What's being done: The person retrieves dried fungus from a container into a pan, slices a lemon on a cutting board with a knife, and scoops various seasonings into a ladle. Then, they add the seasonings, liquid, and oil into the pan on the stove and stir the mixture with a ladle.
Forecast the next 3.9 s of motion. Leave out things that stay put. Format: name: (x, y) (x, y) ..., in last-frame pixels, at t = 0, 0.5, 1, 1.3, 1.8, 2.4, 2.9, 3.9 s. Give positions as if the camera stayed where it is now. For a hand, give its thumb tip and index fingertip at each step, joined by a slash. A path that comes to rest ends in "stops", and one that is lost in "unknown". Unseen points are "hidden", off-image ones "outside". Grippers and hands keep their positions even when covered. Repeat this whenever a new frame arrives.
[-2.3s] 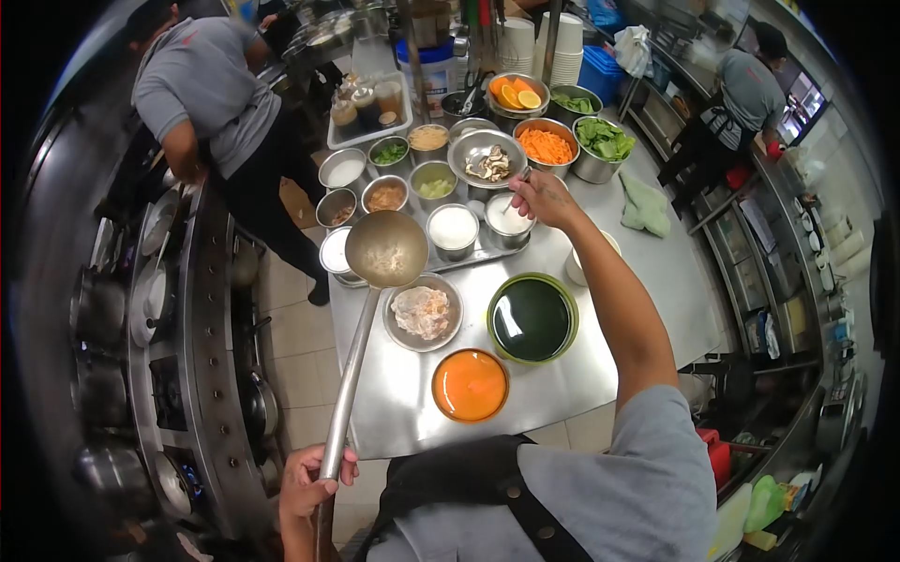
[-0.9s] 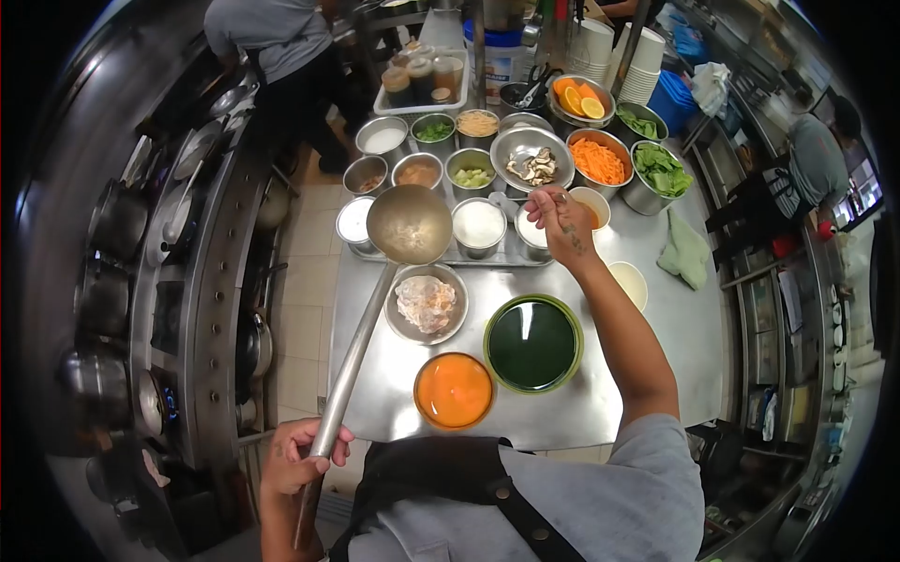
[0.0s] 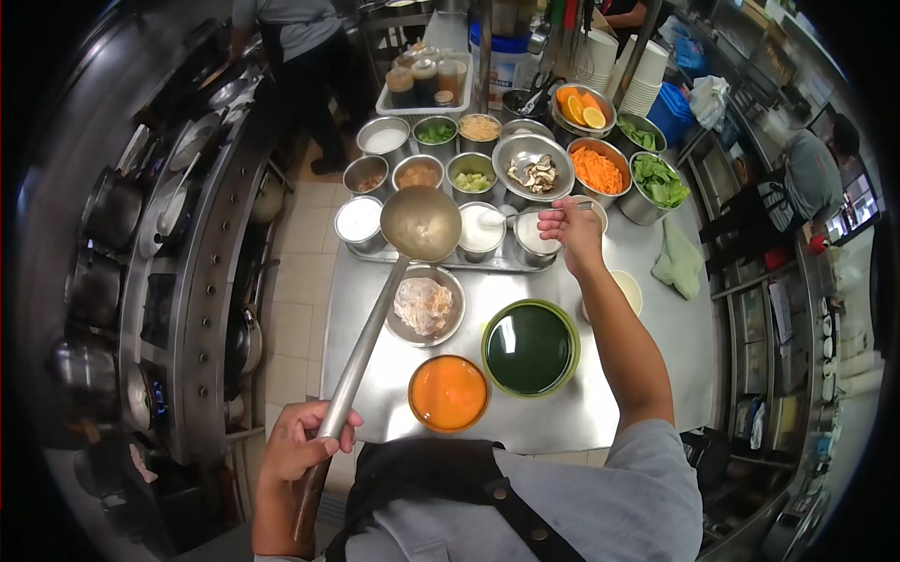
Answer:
long steel ladle with wooden grip: (377, 318) (396, 304) (362, 303) (372, 309) (379, 313) (335, 307) (279, 333) (322, 320)
long metal spoon: (532, 212) (516, 194) (521, 217) (525, 218) (536, 209) (473, 161) (443, 202) (402, 192)
left hand: (335, 444)/(356, 418) (333, 428)/(365, 405) (317, 441)/(341, 414) (323, 440)/(348, 414) (338, 438)/(360, 411) (284, 451)/(317, 426) (274, 460)/(291, 436) (292, 437)/(319, 416)
right hand: (569, 192)/(553, 202) (544, 189)/(533, 190) (546, 196)/(532, 208) (554, 199)/(541, 209) (573, 192)/(558, 199) (519, 134)/(497, 147) (453, 174)/(449, 188) (403, 196)/(408, 191)

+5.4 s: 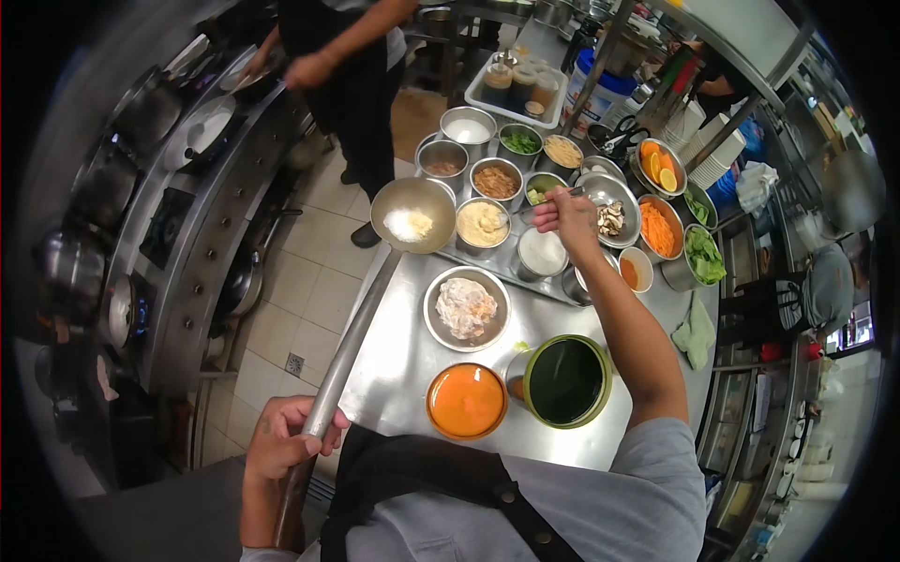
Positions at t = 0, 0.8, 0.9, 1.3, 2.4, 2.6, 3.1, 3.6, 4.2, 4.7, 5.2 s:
long steel ladle with wooden grip: (368, 309) (363, 315) (367, 316) (361, 319) (308, 330) (311, 330) (313, 344) (270, 387) (122, 403) (98, 361) (102, 347)
long metal spoon: (532, 209) (544, 204) (540, 199) (460, 218) (475, 183) (476, 181) (389, 211) (504, 188) (337, 154) (132, 269) (114, 266)
left hand: (318, 444)/(339, 417) (320, 447)/(342, 421) (322, 444)/(345, 418) (295, 445)/(336, 423) (282, 445)/(306, 424) (289, 446)/(311, 424) (283, 454)/(312, 434) (256, 488)/(278, 468) (132, 445)/(145, 429) (107, 370)/(109, 379) (104, 364)/(109, 359)
right hand: (557, 182)/(542, 193) (578, 185)/(562, 194) (580, 178)/(563, 187) (469, 236)/(470, 223) (505, 154)/(493, 166) (509, 151)/(495, 164) (395, 217)/(394, 205) (515, 153)/(515, 169) (351, 106)/(354, 120) (124, 245)/(131, 251) (112, 241)/(115, 249)

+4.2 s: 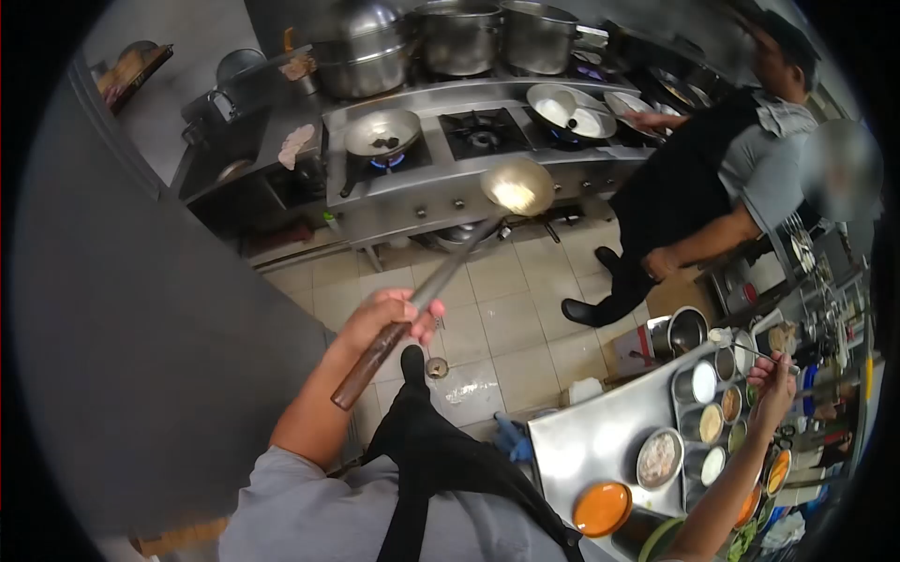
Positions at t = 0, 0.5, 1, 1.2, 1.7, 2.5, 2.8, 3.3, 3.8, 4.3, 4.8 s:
long steel ladle with wooden grip: (453, 263) (337, 139) (351, 135) (354, 126) (357, 138) (351, 142) (349, 133) (342, 138) (345, 137) (349, 144) (354, 140)
long metal spoon: (754, 351) (535, 169) (471, 120) (455, 107) (411, 121) (409, 128) (411, 132) (411, 139) (409, 134) hidden hidden
left hand: (409, 306)/(437, 309) (339, 156)/(330, 162) (337, 148)/(345, 151) (345, 146)/(349, 151) (357, 160)/(356, 164) (343, 169)/(338, 173) (337, 154)/(343, 156) (337, 163)/(334, 168) (330, 160)/(338, 162) (325, 163)/(333, 168) (318, 165)/(323, 171)
right hand: (786, 353)/(773, 350) (568, 157)/(558, 164) (501, 108)/(491, 114) (480, 100)/(472, 105) (419, 110)/(422, 118) (414, 119)/(419, 130) (417, 124)/(419, 136) (416, 131)/(421, 142) (414, 124)/(419, 135) (413, 129)/(416, 139) (408, 123)/(410, 130)

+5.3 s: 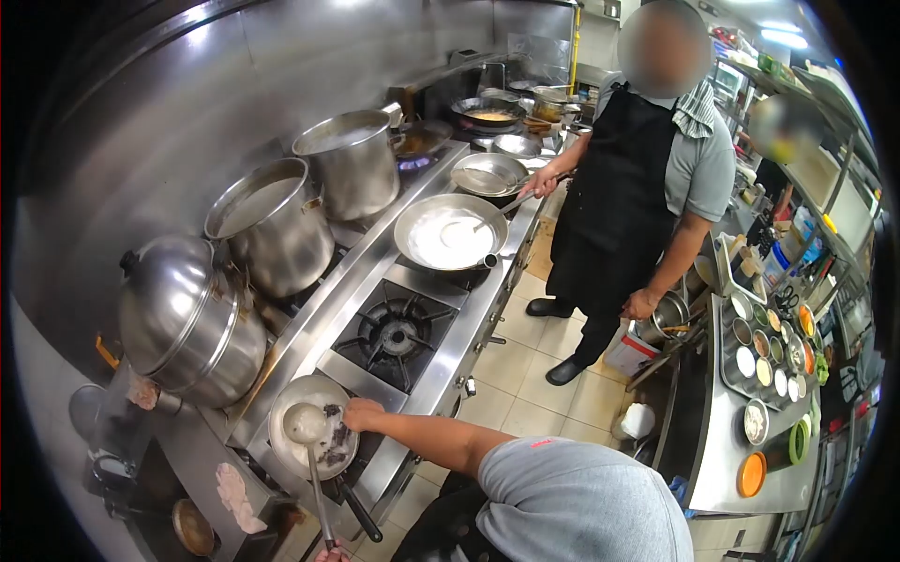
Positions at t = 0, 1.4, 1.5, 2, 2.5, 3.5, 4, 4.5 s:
long steel ladle with wooden grip: (315, 481) (302, 498) (305, 495) (302, 485) (306, 486) hidden hidden hidden
right hand: (348, 416)/(351, 417) (354, 403)/(362, 409) (355, 403)/(363, 410) (351, 398)/(363, 407) (356, 416)/(362, 418) unknown

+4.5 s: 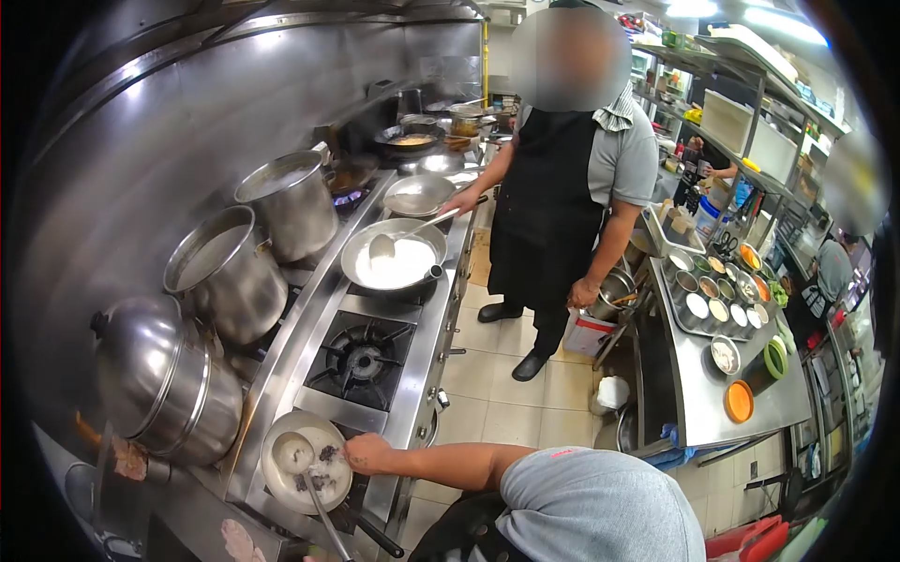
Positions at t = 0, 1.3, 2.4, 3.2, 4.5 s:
long steel ladle with wooden grip: hidden (328, 514) (333, 526) (331, 513) (353, 524)
long metal spoon: hidden (345, 445) (324, 433) (390, 451) (719, 412)
blue cloth: (671, 458) (671, 458) (671, 458) (671, 458) (689, 461)

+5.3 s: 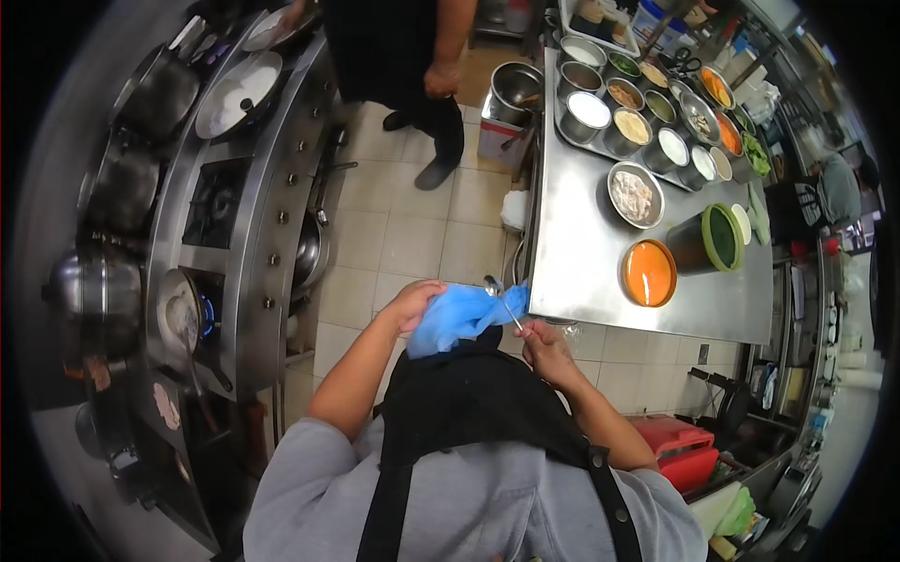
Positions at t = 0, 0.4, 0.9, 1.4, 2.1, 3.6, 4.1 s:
long metal spoon: (509, 309) (487, 327) (496, 333) (495, 321) (533, 319) (706, 150) (704, 100)
blue cloth: (461, 315) (476, 302) (481, 309) (473, 320) (492, 291) (504, 295) (504, 295)
left hand: (444, 283)/(452, 288) (481, 280)/(468, 256) (483, 292)/(483, 268) (481, 299)/(485, 282) (485, 289)/(498, 283) (422, 310)/(419, 311) (436, 361)/(431, 357)
right hand: (525, 322)/(516, 333) (491, 322)/(485, 327) (507, 337)/(500, 340) (511, 333)/(505, 337) (551, 341)/(544, 341) (733, 167)/(728, 174) (710, 98)/(710, 100)

